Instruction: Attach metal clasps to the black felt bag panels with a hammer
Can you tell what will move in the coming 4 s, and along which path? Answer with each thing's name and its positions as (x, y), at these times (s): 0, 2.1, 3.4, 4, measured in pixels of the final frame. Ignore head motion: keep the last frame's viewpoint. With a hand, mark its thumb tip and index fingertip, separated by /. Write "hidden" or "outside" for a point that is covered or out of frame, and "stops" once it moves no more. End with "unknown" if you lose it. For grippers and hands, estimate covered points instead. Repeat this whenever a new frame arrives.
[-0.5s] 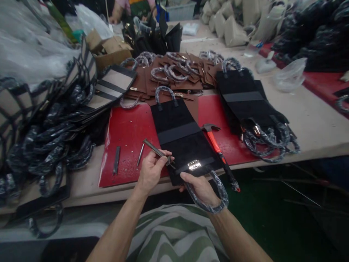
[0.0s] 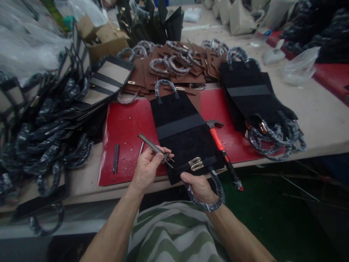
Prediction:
black felt bag panel with handles and metal clasp: (182, 134) (179, 134) (182, 127) (186, 127)
two-pronged metal punch: (154, 148) (157, 154) (162, 145) (176, 154)
left hand: (163, 152)/(164, 151) (167, 158)/(168, 156) (171, 153)/(173, 149) (179, 160)/(182, 155)
right hand: (182, 173)/(177, 159) (179, 179)/(177, 181) (181, 167)/(179, 170) (195, 181)/(193, 181)

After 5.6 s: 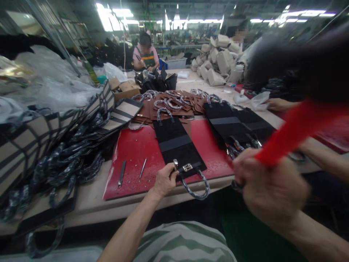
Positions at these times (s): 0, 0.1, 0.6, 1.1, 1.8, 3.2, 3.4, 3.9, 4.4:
claw hammer with orange and black handle: (284, 138) (206, 174) (218, 161) (218, 158) stops
two-pronged metal punch: (176, 164) (177, 167) (175, 165) (175, 176) (177, 155) (173, 155) (174, 153) (174, 152) (177, 153)
left hand: (176, 171)/(178, 170) (176, 172)/(179, 170) (177, 172)/(179, 168) (176, 174)/(179, 171) (184, 160)/(186, 159) (182, 160)/(183, 159) (182, 158)/(183, 158) stops
right hand: (237, 161)/(238, 171) (218, 176)/(222, 184) (219, 165)/(219, 169) (197, 164)/(203, 162) (190, 172)/(188, 173) (186, 169)/(187, 173) (187, 172)/(186, 171) (190, 171)/(189, 174) (189, 170)/(189, 174)

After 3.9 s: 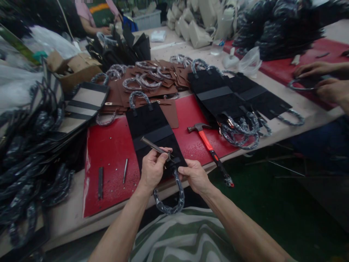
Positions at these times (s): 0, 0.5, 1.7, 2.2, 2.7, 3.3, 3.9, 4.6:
claw hammer with orange and black handle: (210, 148) (210, 148) (213, 150) (221, 160) (218, 164) (209, 149) stops
two-pronged metal punch: (156, 148) (159, 149) (177, 155) (178, 154) (178, 156) (176, 156) (140, 145) (115, 161)
left hand: (167, 153)/(169, 151) (168, 155)/(171, 152) (178, 162)/(181, 159) (178, 163)/(182, 159) (178, 163)/(182, 160) (178, 162)/(180, 161) (150, 147)/(151, 146) (141, 169)/(139, 167)
right hand: (178, 169)/(178, 171) (177, 168)/(178, 171) (207, 156)/(209, 154) (227, 164)/(236, 172) (223, 170)/(230, 176) (189, 162)/(187, 155) (183, 167)/(182, 162) (179, 168)/(174, 163)

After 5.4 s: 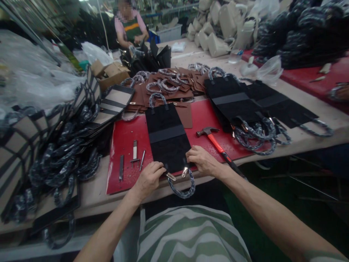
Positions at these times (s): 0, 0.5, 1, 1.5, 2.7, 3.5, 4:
flat dark metal chisel: (122, 167) (122, 167) (122, 167) (120, 162) (163, 156) (164, 159) (166, 161)
left hand: (159, 171)/(167, 171) (158, 173)/(167, 172) (158, 174)/(168, 170) (120, 162)/(119, 165) (168, 158)/(166, 156) (168, 161)/(171, 159) (170, 162)/(172, 160)
right hand: (191, 160)/(188, 165) (192, 158)/(191, 165) (195, 161)/(191, 164) (185, 162)/(186, 160) (186, 163)/(187, 160) (187, 164)/(187, 160) (218, 152)/(219, 149)

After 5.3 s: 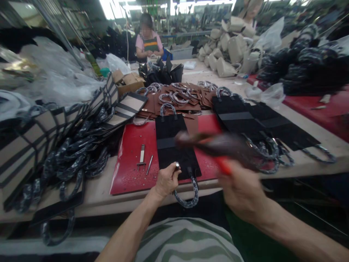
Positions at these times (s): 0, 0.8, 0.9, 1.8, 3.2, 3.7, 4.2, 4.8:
claw hammer with orange and black handle: hidden (215, 160) (216, 160) (216, 160) (216, 162) (234, 144) (224, 155) (216, 165)
flat dark metal chisel: (178, 167) (176, 166) (175, 166) (170, 171) (179, 165) (181, 163) stops

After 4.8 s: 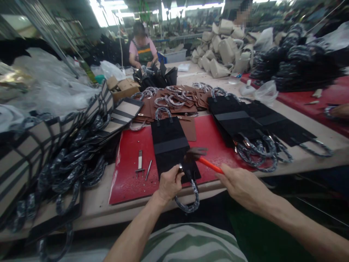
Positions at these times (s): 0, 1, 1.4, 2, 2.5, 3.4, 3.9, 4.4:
flat dark metal chisel: (181, 168) (131, 157) (130, 161) (124, 169) stops
thin round metal punch: (148, 170) (148, 170) (148, 170) (150, 164) (167, 165) (173, 168) (176, 170) (179, 173)
left hand: (181, 173)/(183, 172) (136, 159)/(136, 162) (132, 165)/(129, 164) (153, 165)/(149, 168) (169, 161)/(166, 161) (174, 168)/(174, 168) (177, 172)/(180, 172) (179, 173)/(182, 172)

